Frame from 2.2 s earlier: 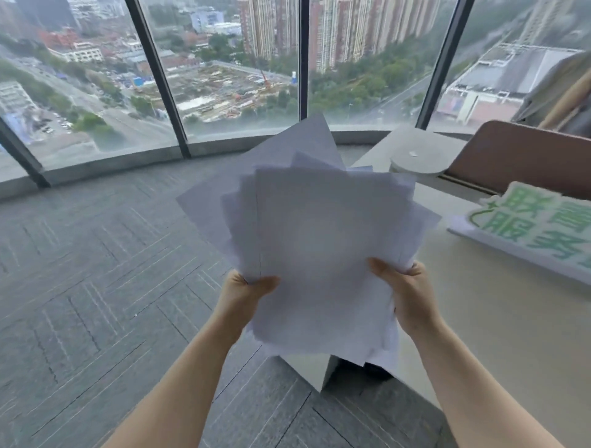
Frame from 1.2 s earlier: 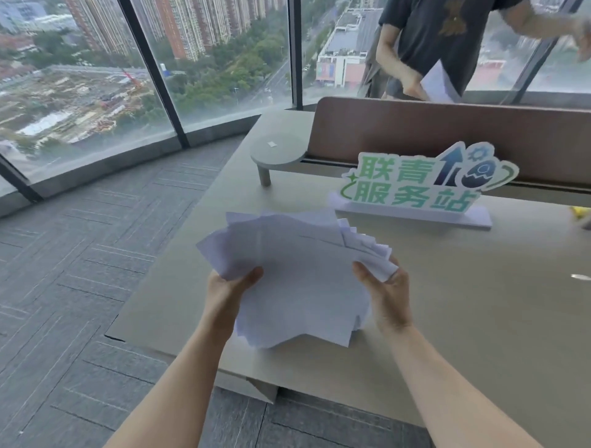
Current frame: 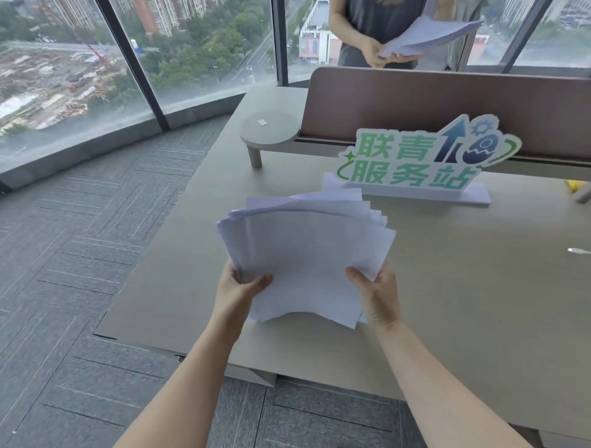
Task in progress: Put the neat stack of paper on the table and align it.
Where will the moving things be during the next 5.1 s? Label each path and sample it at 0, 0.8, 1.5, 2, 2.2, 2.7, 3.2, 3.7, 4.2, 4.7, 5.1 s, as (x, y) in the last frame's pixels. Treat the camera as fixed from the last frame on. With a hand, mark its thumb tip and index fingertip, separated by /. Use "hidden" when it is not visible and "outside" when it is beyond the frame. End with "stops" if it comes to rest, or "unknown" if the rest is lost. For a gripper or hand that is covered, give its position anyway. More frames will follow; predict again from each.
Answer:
stack of white paper: (307, 260) (294, 237) (301, 278) (294, 282) (292, 285) (291, 277) (293, 263) (309, 272) (304, 262) (301, 270) (296, 270)
left hand: (272, 278)/(258, 254) (253, 230)/(248, 235) (285, 259)/(288, 259) (224, 268)/(216, 232) (235, 281)/(229, 251) (233, 274)/(223, 256) (226, 266)/(217, 260) (246, 272)/(239, 252) (251, 271)/(247, 264) (249, 274)/(242, 259) (225, 236)/(230, 246)
right hand: (347, 270)/(345, 256) (362, 252)/(407, 215) (349, 282)/(345, 274) (353, 284)/(350, 277) (352, 290)/(349, 277) (352, 289)/(351, 274) (356, 284)/(352, 271) (358, 285)/(357, 276) (358, 286)/(358, 275) (362, 279)/(367, 272) (382, 248)/(374, 266)

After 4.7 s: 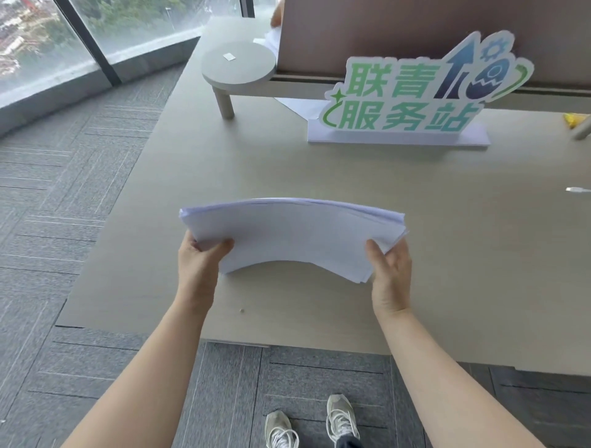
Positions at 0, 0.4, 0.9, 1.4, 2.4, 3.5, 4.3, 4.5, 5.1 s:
stack of white paper: (294, 233) (289, 233) (290, 234) (290, 237) (292, 226) (293, 209) (349, 188) (375, 187) (421, 187)
left hand: (232, 242)/(222, 225) (196, 198)/(204, 210) (193, 194)/(190, 220) (203, 199)/(200, 215) (230, 229)/(224, 219) (236, 229)/(231, 237) (315, 246)/(308, 235) (322, 236)/(315, 222) (359, 196)/(368, 194)
right hand: (367, 237)/(370, 229) (393, 198)/(382, 221) (392, 204)/(376, 216) (389, 207)/(373, 213) (359, 238)/(358, 228) (351, 232)/(351, 226) (391, 222)/(392, 205) (418, 216)/(418, 199) (473, 181)/(462, 182)

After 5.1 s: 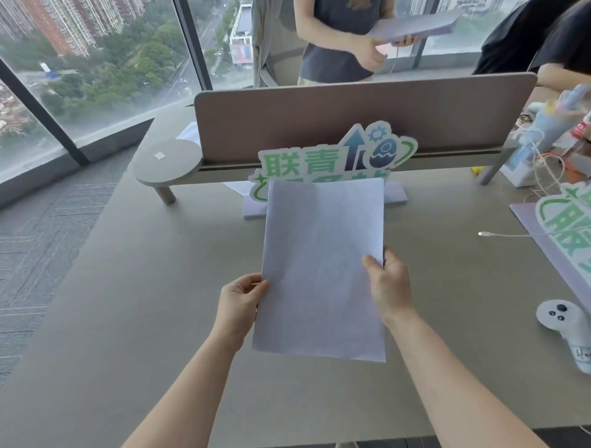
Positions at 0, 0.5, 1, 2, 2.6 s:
stack of white paper: (322, 268) (362, 273) (372, 261) (367, 259) (367, 259)
left hand: (268, 283)/(275, 280) (321, 293)/(328, 289) (337, 276)/(342, 275) (329, 273)/(329, 273) (330, 273)/(330, 271)
right hand: (364, 258)/(360, 258) (416, 268)/(404, 270) (418, 257)/(410, 260) (409, 257)/(407, 259) (408, 256)/(408, 256)

